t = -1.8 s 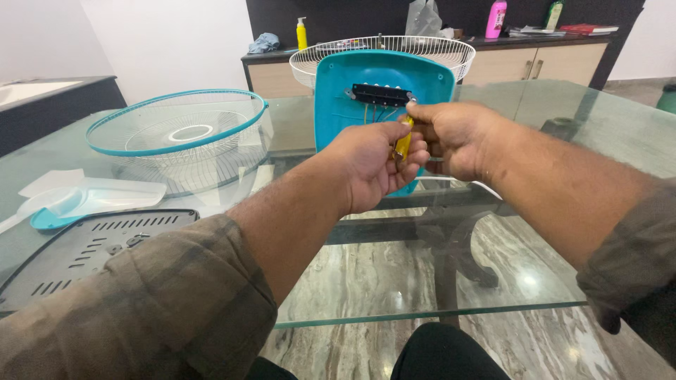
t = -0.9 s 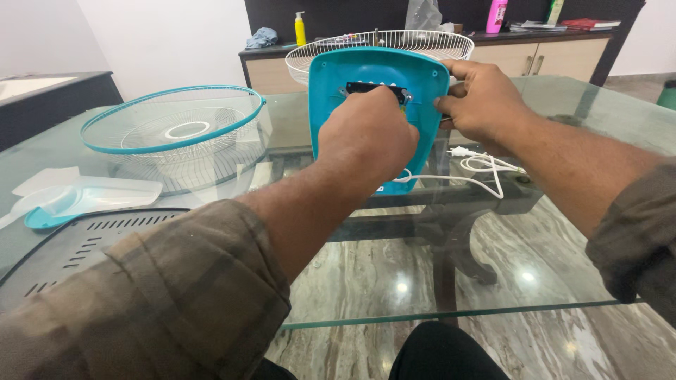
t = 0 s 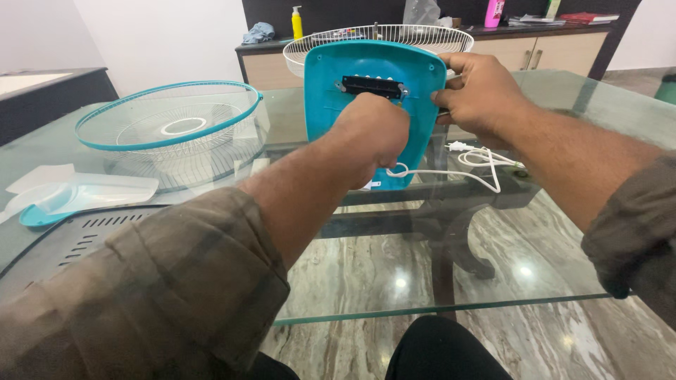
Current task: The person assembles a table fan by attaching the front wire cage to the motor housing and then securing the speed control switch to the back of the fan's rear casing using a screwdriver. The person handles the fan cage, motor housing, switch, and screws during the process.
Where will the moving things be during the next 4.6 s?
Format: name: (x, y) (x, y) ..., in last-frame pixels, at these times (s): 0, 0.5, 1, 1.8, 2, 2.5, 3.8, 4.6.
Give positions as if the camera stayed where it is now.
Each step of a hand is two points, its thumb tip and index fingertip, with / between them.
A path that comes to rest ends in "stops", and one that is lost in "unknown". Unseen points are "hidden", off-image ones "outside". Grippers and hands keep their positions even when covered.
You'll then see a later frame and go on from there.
yellow screwdriver: (396, 111) (390, 116) hidden hidden hidden (394, 125) hidden hidden
left hand: (399, 115)/(408, 127) (383, 109)/(397, 137) (408, 114)/(402, 144) (398, 112)/(402, 120) (377, 123)/(372, 115) (397, 104)/(412, 115) (392, 127)/(391, 125) (405, 116)/(405, 123)

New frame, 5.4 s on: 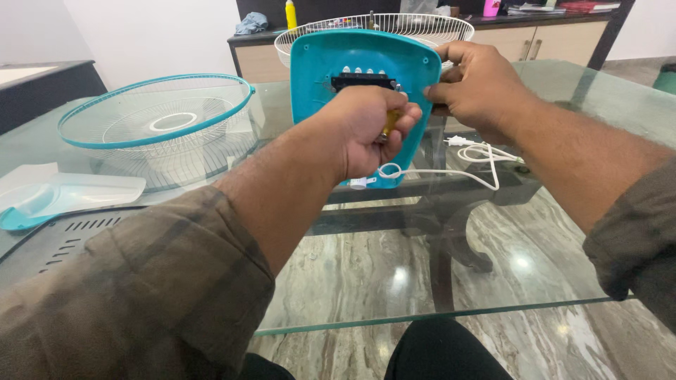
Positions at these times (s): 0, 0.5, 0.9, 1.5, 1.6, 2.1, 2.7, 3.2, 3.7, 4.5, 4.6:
yellow screwdriver: (390, 120) (368, 133) (350, 144) (305, 198) (303, 203) (309, 213) (308, 212) (313, 195) stops
left hand: (405, 95)/(417, 106) (381, 122)/(372, 122) (363, 155)/(349, 158) (301, 190)/(294, 193) (294, 205)/(285, 204) (227, 209)/(220, 201) (215, 215)/(218, 208) (233, 203)/(234, 200) (273, 181)/(281, 169) (265, 176)/(276, 171) (264, 175)/(276, 170)
right hand: (426, 92)/(420, 68) (425, 93)/(420, 63) (419, 116)/(452, 88) (307, 217)/(306, 201) (304, 216)/(305, 202) (316, 225)/(324, 218) (316, 225)/(324, 219) (315, 206)/(332, 205) (316, 209)/(332, 208) stops

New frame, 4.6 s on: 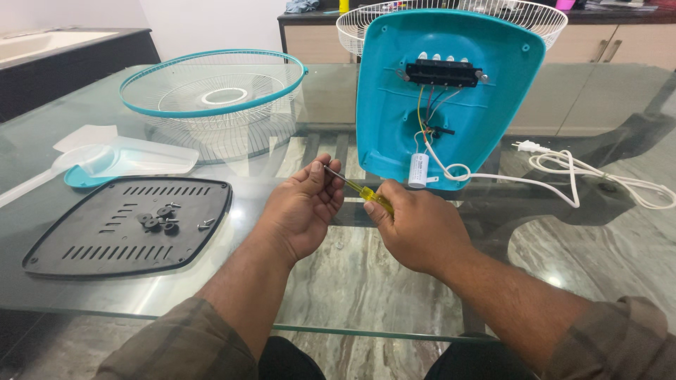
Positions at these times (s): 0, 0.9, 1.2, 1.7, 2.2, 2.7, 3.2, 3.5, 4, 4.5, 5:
table fan with teal base: (444, 92) (444, 92) (444, 92) (444, 92) (444, 92) (444, 92) (444, 92) (444, 92) (444, 92) (448, 88) (464, 93)
yellow screwdriver: (365, 192) (374, 192) (373, 191) (376, 191) (376, 189) (385, 190) (378, 201) (420, 163) (465, 129) (461, 94) (468, 68)
small metal screw: (322, 165) (333, 172) (334, 172) (335, 172) (335, 167) hidden hidden hidden hidden hidden hidden
left hand: (319, 162)/(329, 158) (327, 165)/(339, 165) (328, 166)/(340, 165) (329, 166)/(343, 165) (327, 166)/(344, 163) (361, 184)/(364, 168) (369, 191)/(370, 166) (372, 192)/(374, 178) (410, 96)/(400, 93) (403, 80)/(374, 84) (418, 80)/(397, 4)
right hand: (368, 205)/(384, 205) (372, 201)/(383, 192) (373, 193)/(385, 194) (372, 197)/(390, 190) (373, 194)/(390, 192) (368, 203)/(377, 177) (379, 205)/(380, 196) (407, 171)/(417, 176) (441, 137)/(447, 148) (436, 108)/(438, 116) (438, 86)/(439, 88)

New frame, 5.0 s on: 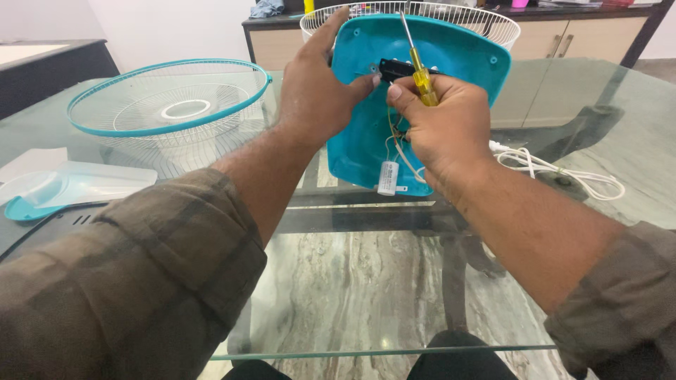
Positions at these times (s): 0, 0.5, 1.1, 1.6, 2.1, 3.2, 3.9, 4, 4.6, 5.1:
table fan with teal base: (414, 95) (428, 98) (432, 97) stops
yellow screwdriver: (418, 69) (413, 64) (404, 65) (424, 60) (428, 63) (433, 76) (413, 111) (413, 109) (409, 108) (413, 116)
left hand: (372, 82)/(344, 6) (383, 86)/(358, 41) (389, 85)/(361, 49) (387, 84)/(364, 51) (385, 79)/(362, 55) stops
right hand: (390, 88)/(393, 90) (387, 82)/(390, 85) (394, 78)/(399, 88) (394, 79)/(397, 93) (392, 79)/(395, 89) (427, 79)/(415, 122) (412, 124)/(414, 112) (412, 122)/(412, 113) (409, 119)/(407, 118) (412, 100)/(409, 118)

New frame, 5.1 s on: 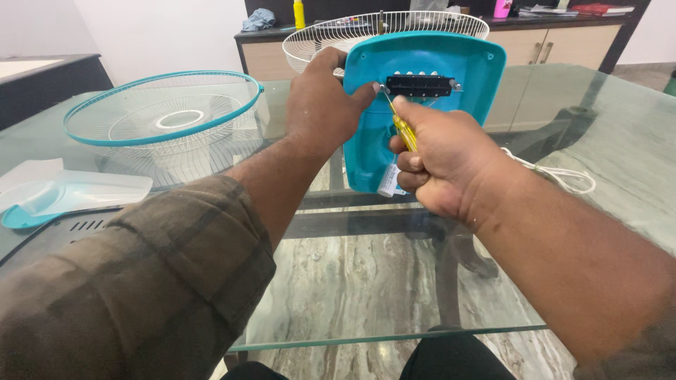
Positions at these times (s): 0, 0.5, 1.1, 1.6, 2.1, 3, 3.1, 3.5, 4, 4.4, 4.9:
table fan with teal base: (420, 103) (417, 104) (415, 105) (417, 102) (419, 103) (418, 102) (415, 102) (414, 105) (408, 95) (398, 91) (399, 94)
yellow screwdriver: (400, 125) (398, 118) (404, 129) (404, 129) (397, 117) (408, 125) (409, 130) (395, 109) (404, 129) (383, 126) (384, 134)
small metal screw: (382, 87) (379, 88) (378, 91) (380, 88) (382, 88) (380, 91) (377, 90) (377, 94) (371, 95) (362, 106) (363, 114)
left hand: (375, 89)/(348, 67) (373, 90)/(345, 69) (372, 94)/(343, 72) (372, 91)/(343, 70) (375, 93)/(347, 73) (373, 95)/(342, 73) (372, 95)/(342, 75) (371, 94)/(341, 76) (362, 100)/(333, 81) (344, 115)/(329, 83) (353, 115)/(335, 73)
right hand: (399, 109)/(397, 127) (396, 101)/(395, 117) (388, 107)/(393, 118) (389, 108)/(393, 117) (400, 98)/(380, 115) (397, 99)/(402, 115) (394, 109)/(398, 118) (395, 107)/(409, 116) (393, 106)/(395, 117) (379, 131)/(384, 127) (383, 138)/(389, 134)

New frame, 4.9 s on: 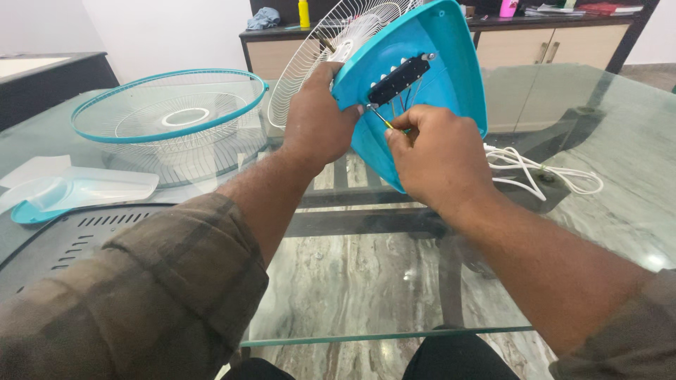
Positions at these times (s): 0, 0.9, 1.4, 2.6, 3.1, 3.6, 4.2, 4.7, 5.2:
table fan with teal base: (405, 87) (404, 91) (404, 91) (400, 89) (406, 86) (405, 89) (406, 88) (402, 90) (399, 103)
yellow screwdriver: (390, 127) (392, 122) (392, 122) (387, 116) (388, 122) (396, 118) (393, 128) (530, 85) (469, 144)
left hand: (359, 108)/(340, 65) (358, 110)/(341, 70) (358, 106)/(339, 67) (356, 107)/(340, 67) (359, 106)/(344, 65) (360, 107)/(340, 68) (361, 104)/(342, 65) (367, 139)/(336, 111) (328, 119)/(310, 80)
right hand: (389, 131)/(395, 127) (387, 127)/(390, 128) (392, 107)/(389, 121) (390, 123)/(393, 118) (386, 112)/(386, 124) (390, 128)/(394, 124) (389, 113)/(372, 122) (482, 108)/(506, 100) (446, 163)/(465, 156)

